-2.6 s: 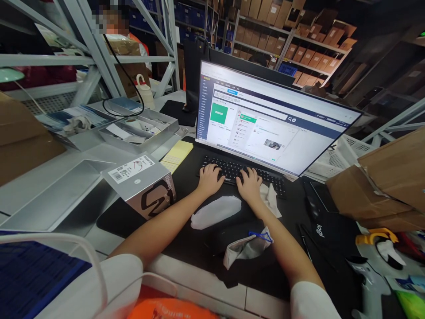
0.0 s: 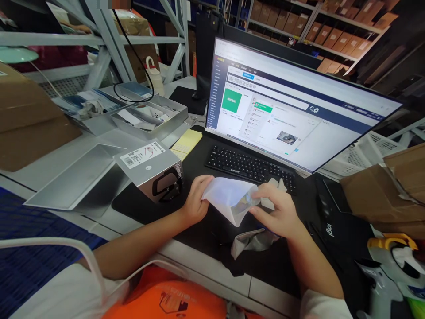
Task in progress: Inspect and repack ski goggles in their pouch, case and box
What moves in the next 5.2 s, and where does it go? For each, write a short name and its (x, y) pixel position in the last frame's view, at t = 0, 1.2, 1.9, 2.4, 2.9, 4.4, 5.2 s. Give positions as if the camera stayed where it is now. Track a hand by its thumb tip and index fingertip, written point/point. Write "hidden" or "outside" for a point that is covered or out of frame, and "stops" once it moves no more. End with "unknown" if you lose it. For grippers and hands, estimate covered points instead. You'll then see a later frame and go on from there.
white translucent sleeve pouch: (229, 197) (233, 197) (247, 200) (247, 197) (246, 195) (237, 188) (221, 196)
ski goggles with yellow-blue lens: hidden (245, 201) (264, 207) (263, 198) (271, 195) (272, 191) (244, 194)
left hand: (205, 193)/(212, 176) (218, 205)/(217, 194) (218, 198)/(223, 194) (219, 199)/(222, 190) (216, 189)/(216, 196) (219, 189)/(217, 184) (222, 205)/(224, 186)
right hand: (249, 205)/(249, 201) (253, 204)/(251, 203) (282, 208)/(279, 210) (285, 201)/(280, 202) (295, 189)/(290, 194) (305, 183)/(299, 186) (266, 187)/(265, 191)

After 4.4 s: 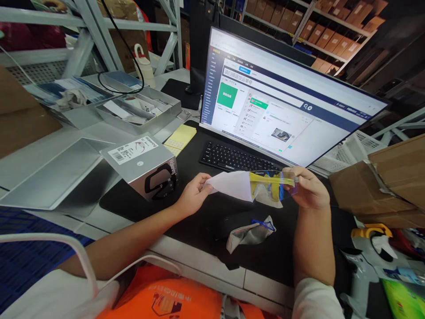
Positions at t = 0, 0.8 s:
white translucent sleeve pouch: (232, 184) (215, 193)
ski goggles with yellow-blue lens: (267, 187) (239, 190)
left hand: (215, 185)/(212, 181) (217, 202)/(219, 183)
right hand: (299, 178)/(293, 181) (262, 182)/(260, 187)

